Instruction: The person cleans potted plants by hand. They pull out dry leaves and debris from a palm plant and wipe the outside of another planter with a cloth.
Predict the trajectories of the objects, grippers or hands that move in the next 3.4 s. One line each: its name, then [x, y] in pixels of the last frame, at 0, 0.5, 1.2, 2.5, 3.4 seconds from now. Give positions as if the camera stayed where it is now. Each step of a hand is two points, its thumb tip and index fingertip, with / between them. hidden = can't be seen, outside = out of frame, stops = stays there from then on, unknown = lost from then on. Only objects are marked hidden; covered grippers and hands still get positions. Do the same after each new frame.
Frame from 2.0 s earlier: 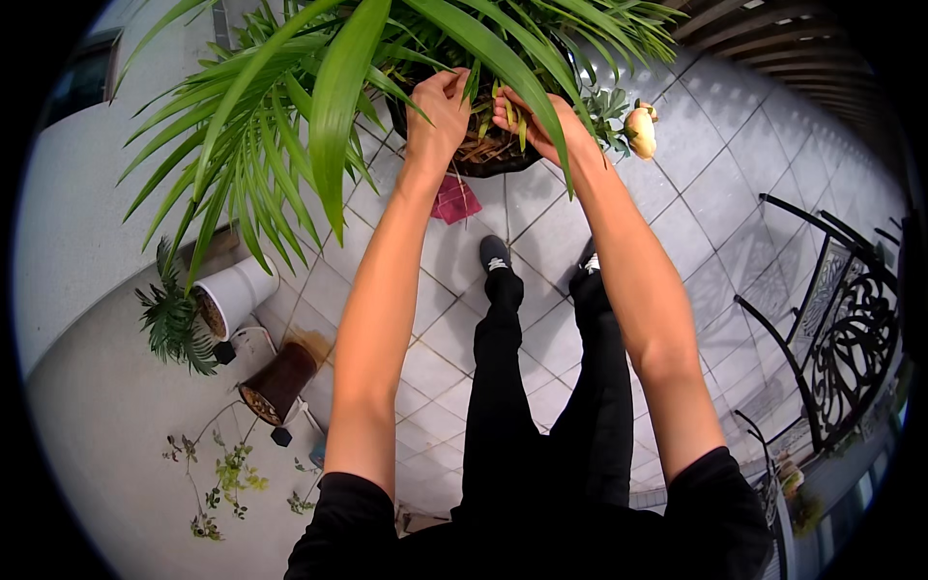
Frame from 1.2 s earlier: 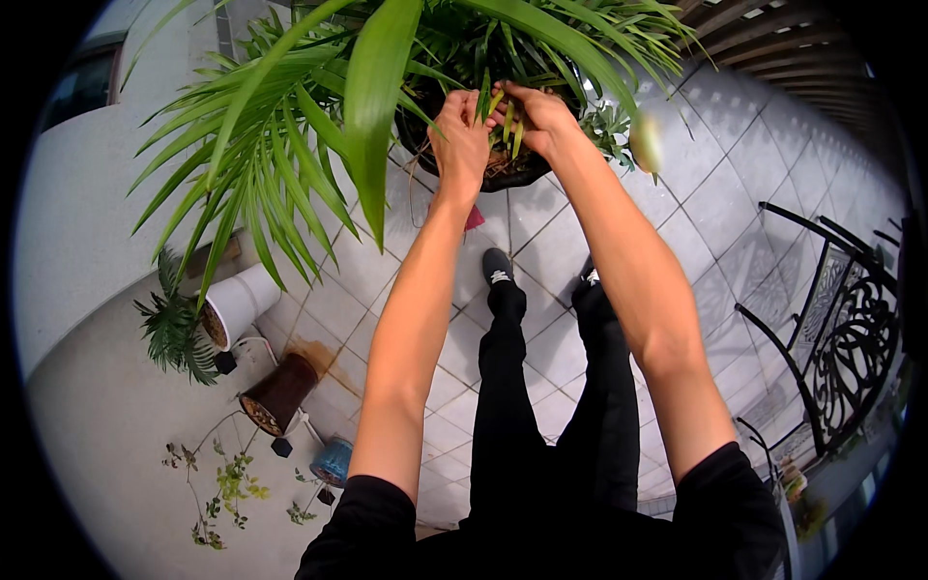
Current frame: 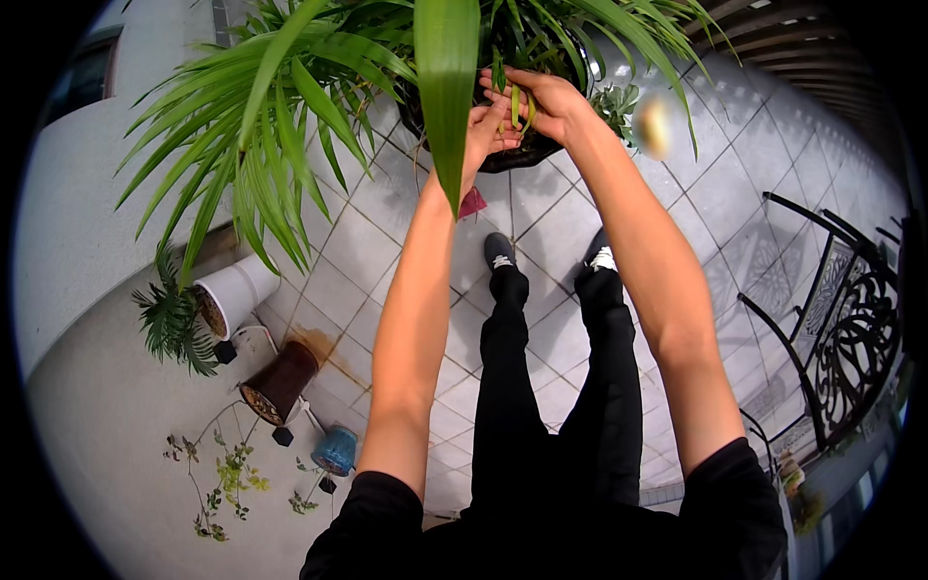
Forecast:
bunch of yellow-green leaf pieces: [521, 107] [515, 104] [502, 103] [505, 113] [480, 110]
left hand: [504, 99]/[516, 116] [509, 114]/[517, 119] [520, 124]/[529, 129] [503, 111]/[516, 116] [522, 105]/[530, 112]
right hand: [507, 70]/[493, 73] [517, 65]/[500, 67] [505, 73]/[491, 77] [519, 83]/[496, 88] [547, 62]/[541, 67]

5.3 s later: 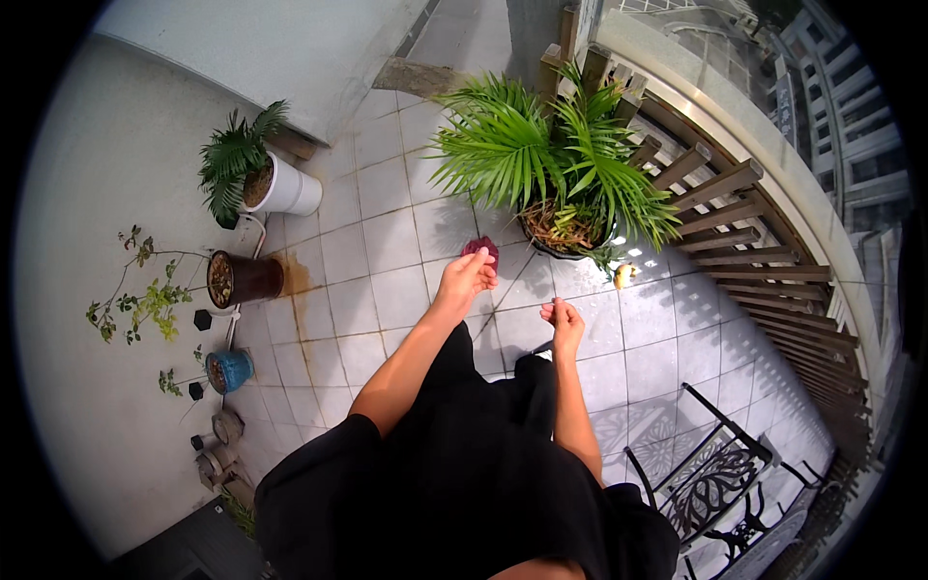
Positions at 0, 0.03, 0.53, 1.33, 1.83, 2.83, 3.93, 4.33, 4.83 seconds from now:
left hand: [482, 251]/[491, 257] [476, 243]/[485, 249] [464, 140]/[475, 150] [470, 156]/[481, 161] [472, 150]/[479, 164] [477, 164]/[477, 165] [479, 172]/[469, 174] [477, 168]/[467, 173] [467, 160]/[469, 170]
right hand: [560, 298]/[550, 298] [560, 296]/[548, 297] [484, 172]/[485, 167] [485, 176]/[495, 171] [493, 160]/[492, 159] [485, 156]/[486, 159] [480, 174]/[481, 180] stops

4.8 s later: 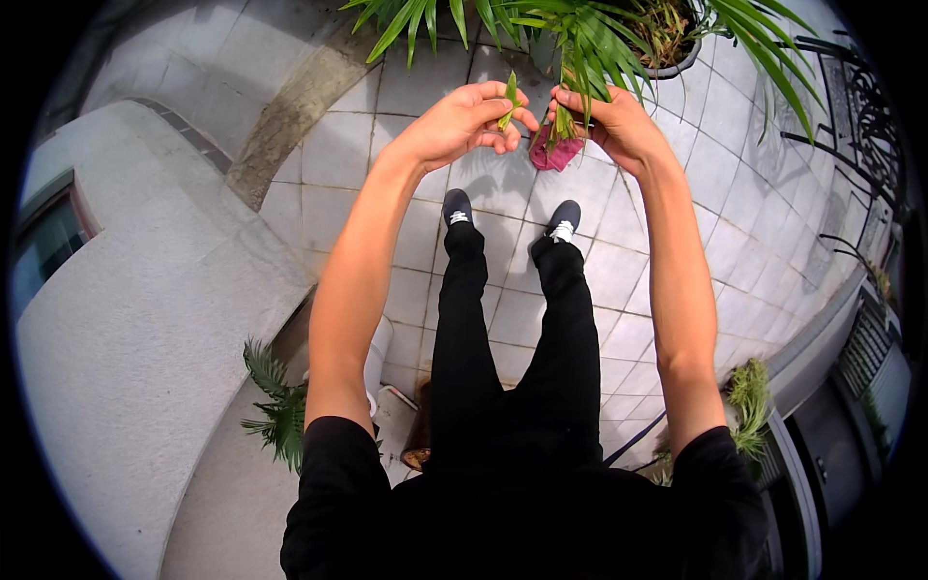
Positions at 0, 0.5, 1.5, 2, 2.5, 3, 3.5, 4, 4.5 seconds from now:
small green leaf scraps: [509, 100] [519, 131] [540, 112] [522, 97] hidden hidden hidden hidden hidden
dry brown leaf tip: hidden hidden hidden hidden hidden [603, 145] [708, 107] [584, 51] hidden
left hand: [512, 98]/[527, 106] [535, 121]/[521, 142] [536, 108]/[540, 129] [529, 106]/[537, 120] [545, 107]/[531, 131] [482, 93]/[484, 124] [689, 95]/[689, 115] [547, 17]/[548, 22] [557, 19]/[562, 19]
right hand: [566, 91]/[557, 93] [541, 97]/[539, 102] [563, 106]/[551, 115] [574, 109]/[555, 112] [570, 108]/[562, 124] [618, 145]/[590, 143] [709, 113]/[695, 104] [585, 49]/[572, 51] [596, 57]/[588, 49]

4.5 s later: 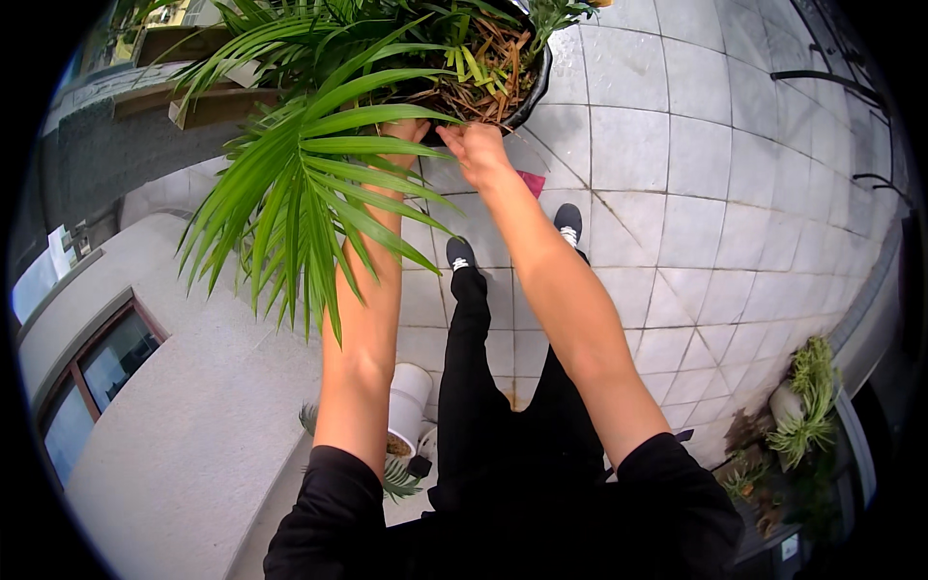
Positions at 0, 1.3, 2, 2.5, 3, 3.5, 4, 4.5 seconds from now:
left hand: [416, 106]/[425, 99] [431, 231]/[414, 209] [370, 193]/[357, 191] [349, 220]/[350, 205] [381, 220]/[384, 208] [364, 226]/[369, 212] [396, 166]/[397, 158] [330, 168]/[335, 157]
right hand: [465, 124]/[456, 119] [407, 173]/[411, 175] [474, 145]/[470, 143] [344, 205]/[332, 180] [393, 148]/[389, 158] [423, 165]/[419, 173] [426, 167]/[421, 174] [420, 165]/[413, 173]

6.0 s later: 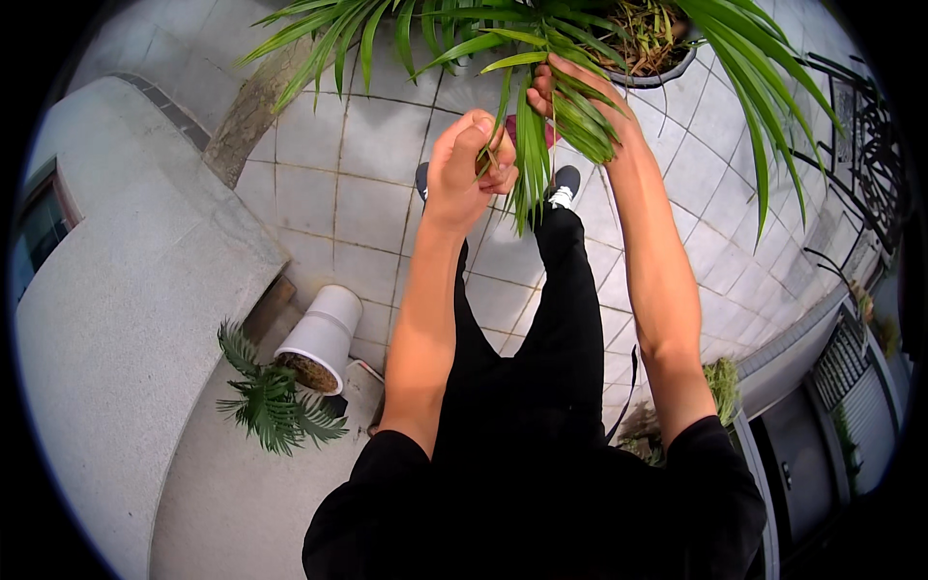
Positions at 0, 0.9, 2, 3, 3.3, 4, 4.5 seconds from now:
small green leaf scraps: [487, 159] hidden hidden [413, 123] hidden hidden hidden
left hand: [487, 120]/[487, 146] [534, 142]/[519, 170] [483, 153]/[496, 166] [441, 89]/[447, 90] [451, 131]/[460, 150] [476, 115]/[502, 126] [490, 121]/[501, 153]
right hand: [556, 58]/[549, 68] [549, 54]/[534, 50] [559, 52]/[520, 60] [501, 96]/[497, 99] [494, 88]/[489, 92] [489, 93]/[483, 102] [488, 104]/[475, 120]

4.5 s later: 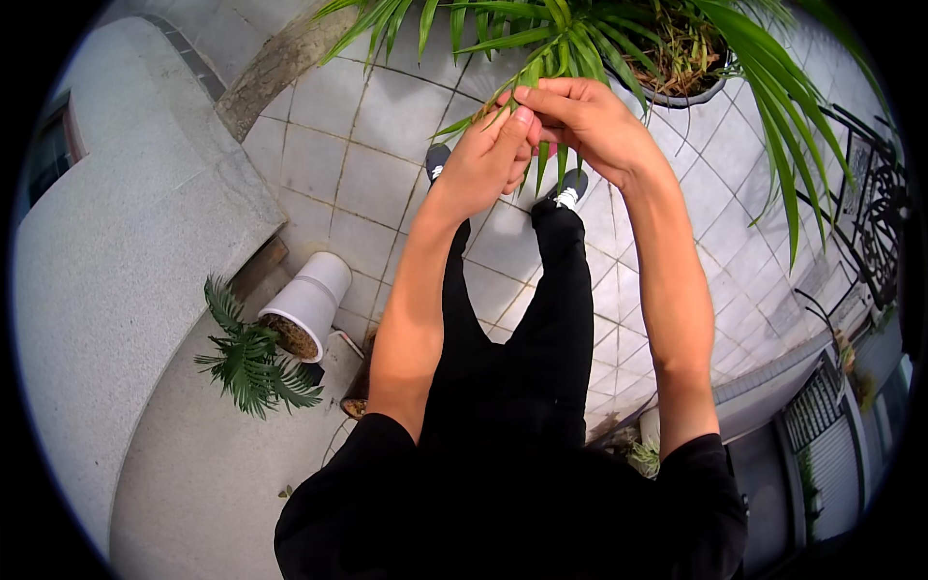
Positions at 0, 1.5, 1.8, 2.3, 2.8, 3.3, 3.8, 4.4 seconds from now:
left hand: [523, 111]/[528, 143] [532, 105]/[554, 113] [521, 68]/[542, 75] [569, 66]/[576, 89] [543, 92]/[560, 93] [564, 51]/[588, 58] [573, 31]/[592, 47] [553, 39]/[576, 55]
right hand: [524, 94]/[508, 108] [549, 29]/[547, 64] [549, 40]/[559, 58] [578, 50]/[582, 68] [599, 38]/[588, 57] [578, 11]/[573, 31] [583, 18]/[568, 32] [552, 22]/[539, 32]

